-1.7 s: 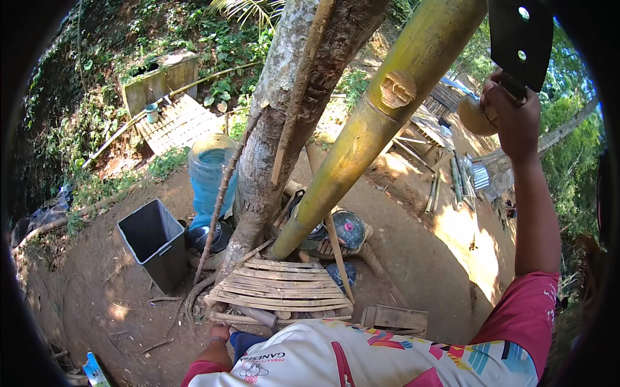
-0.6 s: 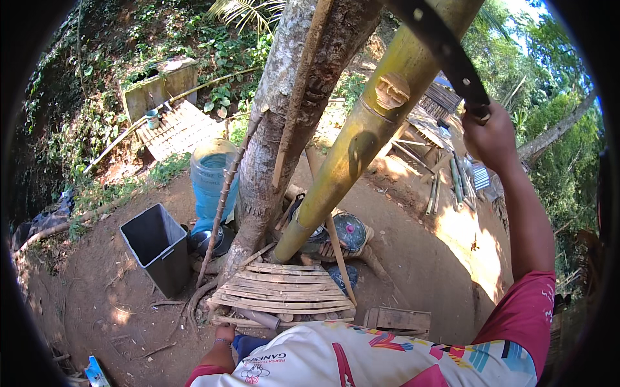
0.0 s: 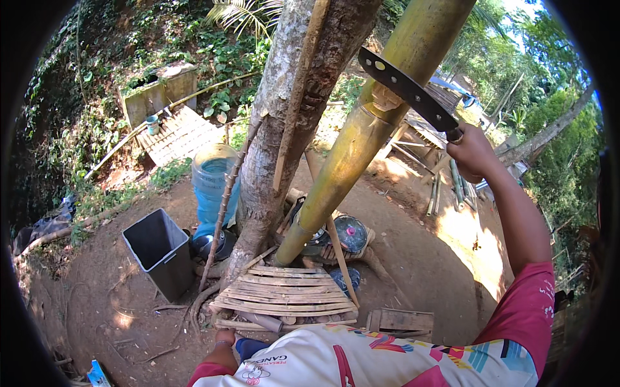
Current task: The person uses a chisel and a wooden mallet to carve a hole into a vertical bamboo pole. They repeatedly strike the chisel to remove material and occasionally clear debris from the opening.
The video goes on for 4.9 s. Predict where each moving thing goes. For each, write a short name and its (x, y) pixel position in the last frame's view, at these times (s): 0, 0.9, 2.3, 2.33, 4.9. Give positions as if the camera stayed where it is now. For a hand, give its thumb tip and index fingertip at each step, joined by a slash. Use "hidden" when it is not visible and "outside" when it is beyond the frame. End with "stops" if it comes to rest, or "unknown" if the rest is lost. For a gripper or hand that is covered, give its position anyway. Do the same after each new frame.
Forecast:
machete with holes in the blade: (426, 104) (370, 298) (409, 135) (402, 131) (384, 134)
left hand: (237, 329)/(232, 330) (223, 338)/(216, 338) (182, 323)/(177, 320) (183, 320)/(178, 316) unknown
right hand: (456, 134)/(454, 122) (363, 330)/(366, 330) (426, 160)/(426, 158) (433, 156)/(432, 155) (422, 151)/(422, 146)

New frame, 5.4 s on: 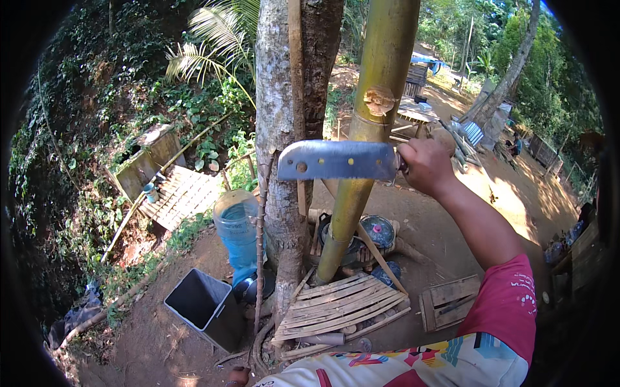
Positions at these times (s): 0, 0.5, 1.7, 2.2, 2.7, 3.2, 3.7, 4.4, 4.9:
machete with holes in the blade: (366, 161) (402, 124) (475, 196) hidden hidden hidden hidden hidden hidden
right hand: (414, 151)/(412, 145) (427, 139)/(426, 133) (458, 227)/(463, 226) (421, 341)/(421, 342) (426, 329)/(427, 330) (425, 325)/(426, 325) (424, 325)/(425, 325) (427, 327)/(428, 326) (433, 340)/(434, 337)

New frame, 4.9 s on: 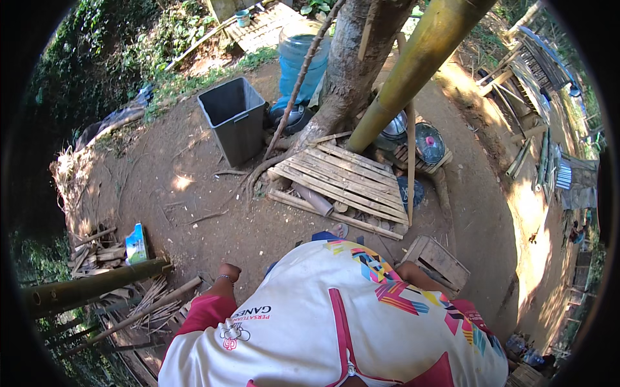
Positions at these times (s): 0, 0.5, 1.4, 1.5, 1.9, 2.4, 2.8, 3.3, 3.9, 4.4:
machete with holes in the blade: hidden (333, 229) (338, 160) (343, 158) (329, 165) stops
chisel with red and black handle: hidden (204, 329) (204, 329) (204, 329) (204, 329) (204, 329) (204, 330) (204, 325) (197, 306) (223, 273)
wooden-handled hatchet used as a mallet: hidden (201, 321) (201, 321) (201, 321) (201, 321) (201, 321) (200, 324) (195, 298) (243, 271) (259, 268)
left hand: (240, 271)/(236, 270) (226, 300)/(225, 299) (259, 344)/(261, 350) (256, 341)/(259, 347) (255, 334)/(261, 337) (223, 323)/(229, 324) (203, 329)/(210, 331) (202, 323)/(206, 327) (201, 304)/(202, 307) (228, 280)/(224, 279)
right hand: (393, 278)/(396, 276) (340, 238)/(350, 238) (332, 175)/(343, 175) (335, 177)/(345, 176) (300, 207)/(303, 194) (211, 301)/(208, 297) (210, 318)/(208, 312) (211, 295)/(209, 290) (262, 282)/(263, 274) (275, 283)/(276, 276)

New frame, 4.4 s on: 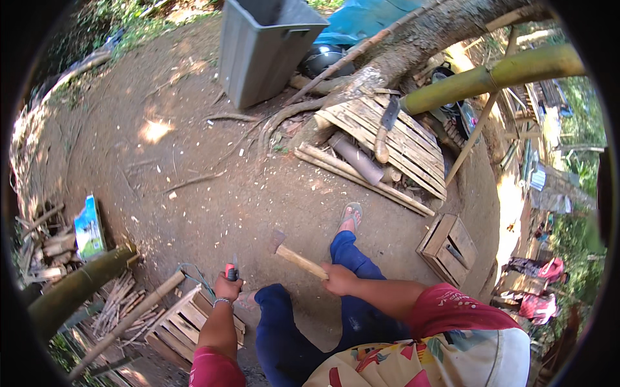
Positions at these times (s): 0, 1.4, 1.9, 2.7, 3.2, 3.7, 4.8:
chisel with red and black handle: (232, 270) (278, 156) (414, 113) hidden hidden hidden hidden
wooden-handled hatchet used as a mallet: (300, 260) (390, 224) (421, 214) (445, 241) (393, 265) (402, 253) (519, 166)
left hand: (240, 280)/(231, 278) (297, 214)/(294, 216) (328, 154)/(328, 156) unknown
right hand: (326, 281)/(323, 270) (378, 243)/(376, 246) (400, 233)/(402, 236) (425, 254)/(424, 255) (369, 282)/(372, 286) (378, 265)/(381, 270) (495, 177)/(494, 178)

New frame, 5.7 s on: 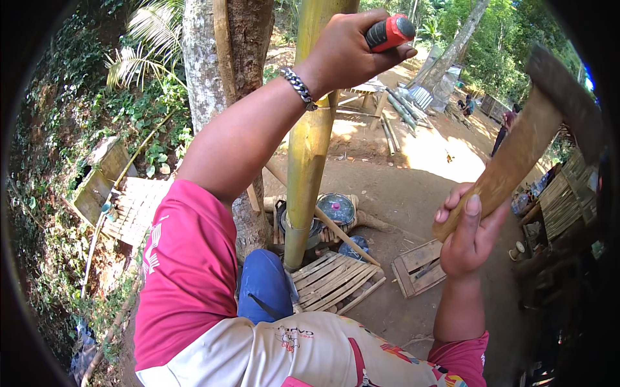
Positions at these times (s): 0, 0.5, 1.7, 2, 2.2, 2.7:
wooden-handled hatchet used as a mallet: (513, 155) (475, 121) (521, 94) (515, 92) (510, 92) (500, 90)
left hand: (413, 58)/(396, 40) (412, 39)/(399, 26) (413, 26)/(392, 20) (412, 25)/(393, 20) (408, 24)/(389, 21) (412, 25)/(395, 21)
right hand: (471, 193)/(473, 166) (479, 157)/(474, 137) (511, 122)/(498, 107) (526, 108)/(512, 99) (523, 105)/(509, 100) (494, 102)/(487, 111)

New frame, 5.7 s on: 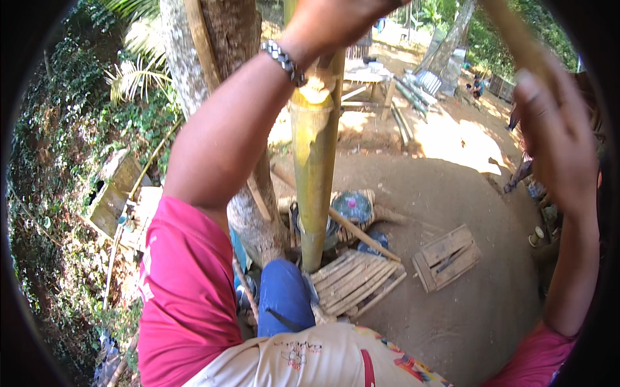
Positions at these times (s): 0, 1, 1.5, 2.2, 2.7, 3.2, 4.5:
chisel with red and black handle: hidden outside outside outside (355, 204) (237, 57) (291, 27)
wooden-handled hatchet used as a mallet: (518, 44) hidden hidden hidden (495, 247) (442, 264) (421, 270)
left hand: (409, 1)/outside outside outside outside (379, 240)/(374, 232) (285, 37)/(265, 32) (341, 20)/(317, 22)
right hand: (525, 76)/(521, 46) (551, 53)/(539, 39) (553, 43)/(543, 35) unknown

